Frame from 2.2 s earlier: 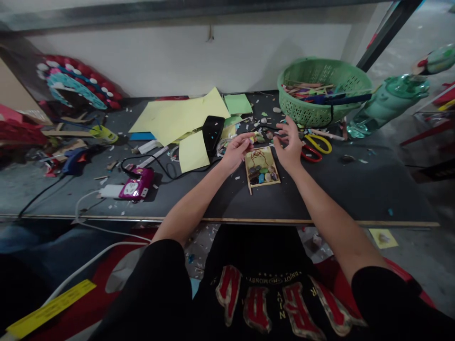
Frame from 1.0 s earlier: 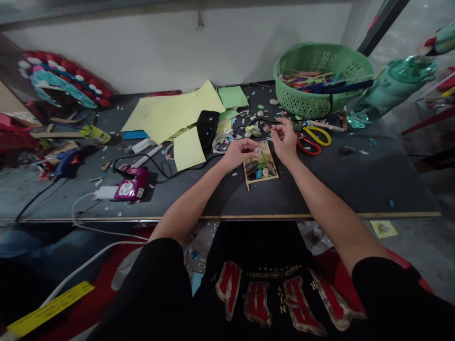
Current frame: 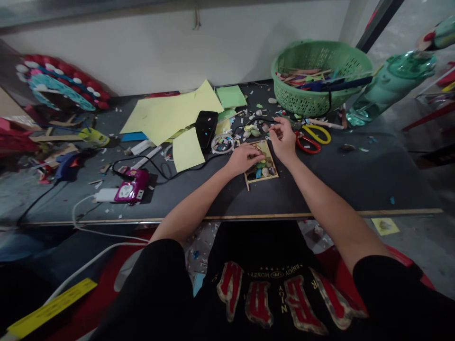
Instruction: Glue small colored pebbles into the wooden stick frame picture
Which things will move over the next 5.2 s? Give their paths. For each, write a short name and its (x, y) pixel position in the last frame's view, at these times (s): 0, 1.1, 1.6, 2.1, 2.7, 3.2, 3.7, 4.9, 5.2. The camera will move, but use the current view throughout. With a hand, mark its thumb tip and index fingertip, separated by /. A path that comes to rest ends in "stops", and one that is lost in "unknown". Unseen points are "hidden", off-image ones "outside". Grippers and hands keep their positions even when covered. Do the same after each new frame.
left hand: (265, 157)/(260, 161) (262, 159)/(260, 161) (265, 162)/(263, 164) (263, 161)/(263, 161) (249, 133)/(252, 145) (251, 138)/(256, 146) (253, 165)/(254, 161) (253, 162)/(257, 160) (259, 153)/(262, 152)
right hand: (269, 129)/(274, 121) (268, 130)/(273, 121) (268, 131)/(272, 122) (266, 132)/(270, 123) (259, 139)/(263, 125) (256, 144)/(261, 126) (265, 133)/(264, 127) (260, 137)/(261, 133) (262, 136)/(262, 131)

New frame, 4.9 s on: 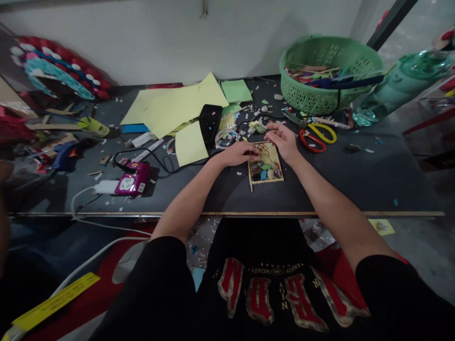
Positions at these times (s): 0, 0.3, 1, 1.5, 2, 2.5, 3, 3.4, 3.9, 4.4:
left hand: (257, 159)/(262, 157) (264, 150)/(267, 149) (265, 161)/(273, 163) (268, 162)/(271, 160) (267, 160)/(272, 160) (268, 161)/(272, 159) (266, 160)/(271, 161) (268, 161)/(272, 155) (269, 160)/(271, 161) (266, 157)/(275, 154)

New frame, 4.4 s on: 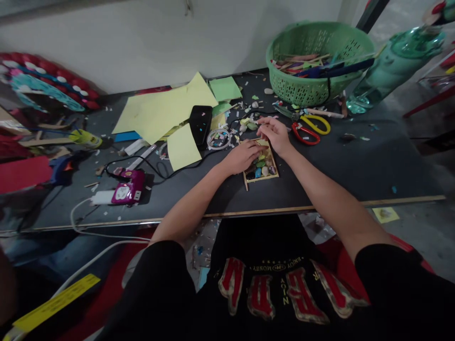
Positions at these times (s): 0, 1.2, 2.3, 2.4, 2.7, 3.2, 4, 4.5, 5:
left hand: (259, 154)/(268, 151) (260, 159)/(264, 158) (249, 132)/(251, 137) (250, 133)/(251, 136) (252, 138)/(251, 134) (250, 139)/(251, 134) (252, 138)/(250, 134) (253, 139)/(254, 137) (241, 129)/(242, 141)
right hand: (259, 126)/(258, 124) (258, 126)/(257, 125) (254, 136)/(254, 139) (254, 137)/(254, 139) (253, 138)/(254, 140) (252, 138)/(254, 141) (252, 138)/(253, 140) (260, 127)/(262, 130) (254, 136)/(252, 133)

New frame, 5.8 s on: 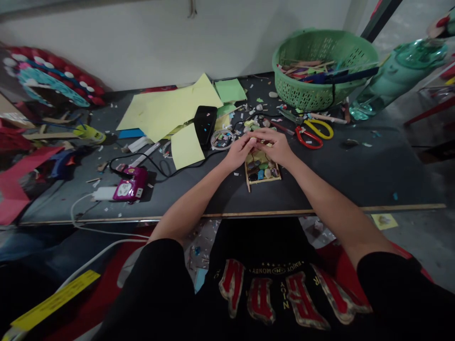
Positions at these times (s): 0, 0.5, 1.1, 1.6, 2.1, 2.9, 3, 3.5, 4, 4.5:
left hand: (255, 140)/(257, 143) (253, 138)/(253, 132) (252, 138)/(250, 137) (251, 139)/(245, 142) (252, 139)/(245, 143) (251, 140)/(245, 143) (251, 139)/(246, 141) (248, 141)/(247, 142) stops
right hand: (254, 144)/(247, 136) (256, 138)/(256, 132) (254, 142)/(251, 136) (253, 142)/(250, 137) (253, 141)/(250, 137) (253, 142)/(249, 138) (254, 142)/(250, 137) (255, 141)/(248, 136) (255, 143)/(250, 131) (254, 144)/(253, 123)

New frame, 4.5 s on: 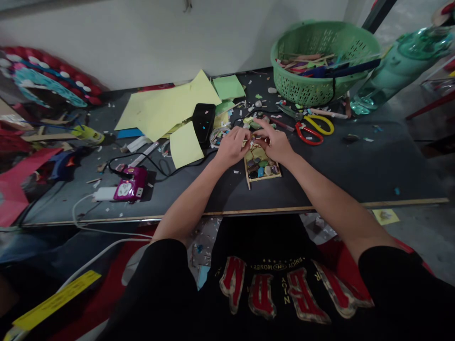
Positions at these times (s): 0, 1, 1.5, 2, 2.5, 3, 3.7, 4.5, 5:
small yellow pebble: hidden hidden hidden hidden hidden hidden hidden (261, 126) (255, 134)
left hand: (248, 140)/(248, 141) (248, 138)/(248, 135) (247, 141)/(247, 141) (249, 141)/(247, 141) (254, 140)/(252, 135) (257, 144)/(252, 141) (255, 144)/(248, 142) (251, 138)/(246, 137) (250, 133)/(250, 135)
right hand: (254, 141)/(252, 120) (253, 139)/(253, 120) (253, 143)/(250, 124) (253, 138)/(251, 131) (254, 138)/(249, 136) (252, 143)/(251, 146) (253, 140)/(250, 141) (261, 130)/(256, 126) (256, 138)/(254, 133)

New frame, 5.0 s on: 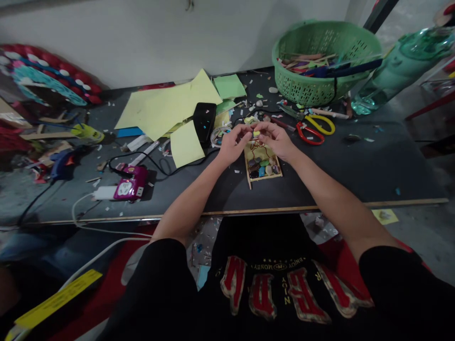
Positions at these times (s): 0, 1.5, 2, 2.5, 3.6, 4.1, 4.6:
left hand: (251, 133)/(251, 134) (253, 132)/(254, 136) (248, 128)/(251, 134) (267, 159)/(267, 157) (271, 176)/(274, 164) (268, 170)/(271, 163) (267, 160)/(268, 161)
right hand: (257, 137)/(255, 133) (253, 141)/(252, 134) (257, 143)/(257, 125) (267, 124)/(266, 119) (263, 130)/(261, 128) stops

